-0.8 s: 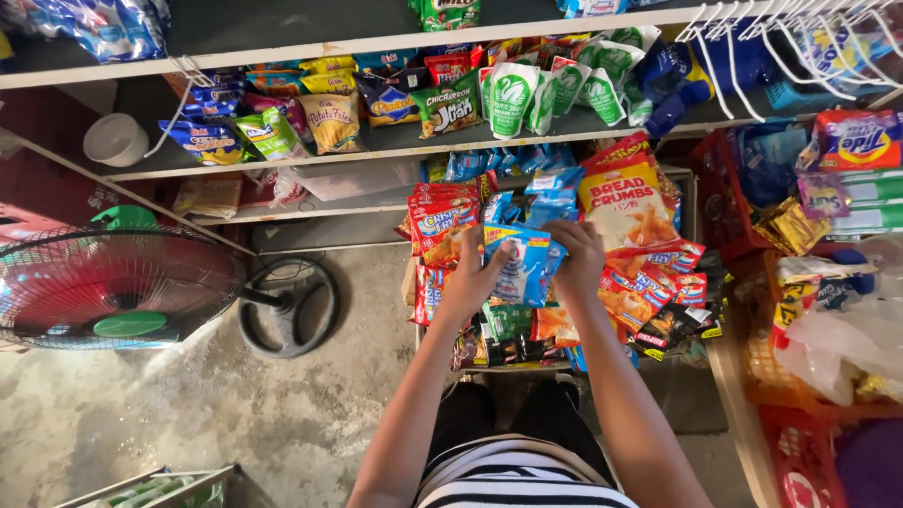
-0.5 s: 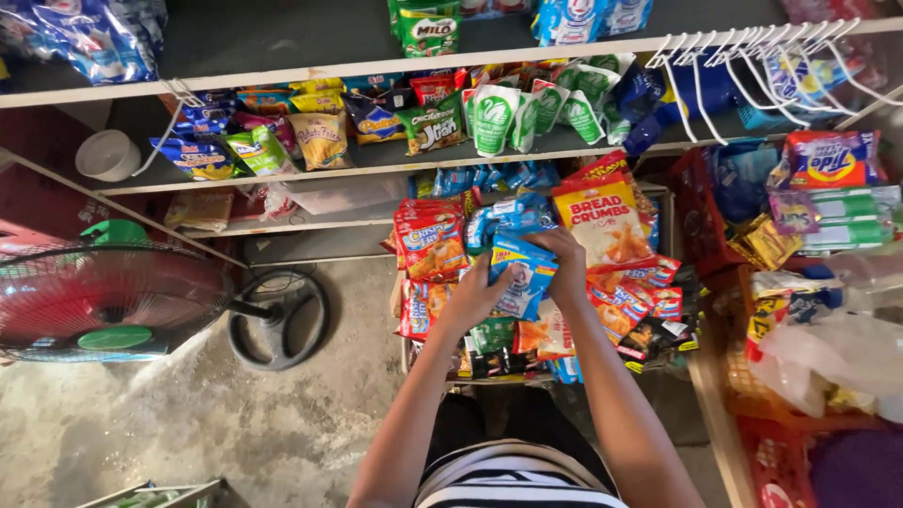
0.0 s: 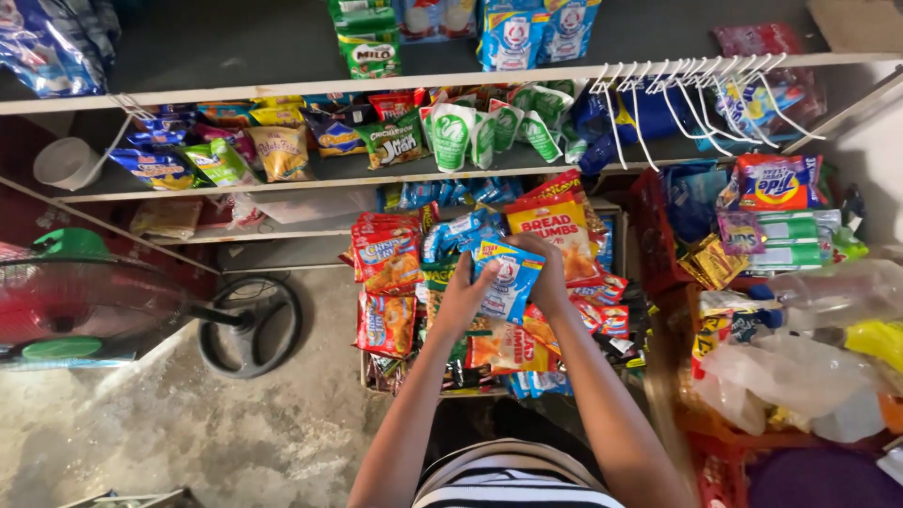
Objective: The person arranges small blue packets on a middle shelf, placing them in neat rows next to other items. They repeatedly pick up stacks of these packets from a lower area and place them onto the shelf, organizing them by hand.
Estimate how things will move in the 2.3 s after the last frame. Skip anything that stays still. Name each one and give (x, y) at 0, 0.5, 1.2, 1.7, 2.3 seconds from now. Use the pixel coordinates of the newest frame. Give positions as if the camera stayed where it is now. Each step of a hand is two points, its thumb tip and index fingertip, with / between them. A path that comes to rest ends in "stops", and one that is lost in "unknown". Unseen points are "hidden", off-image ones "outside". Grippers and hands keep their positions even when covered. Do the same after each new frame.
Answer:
stack of small blue milk packets: (504, 279) (536, 269) (555, 249) (526, 287) (460, 258)
left hand: (498, 266)/(478, 251) (552, 267)/(518, 242) (567, 237)/(532, 225) (531, 281)/(481, 267) (452, 256)/(443, 241)
right hand: (505, 261)/(505, 244) (528, 268)/(523, 252) (540, 270)/(534, 257) (527, 255)/(523, 236) (494, 264)/(485, 253)

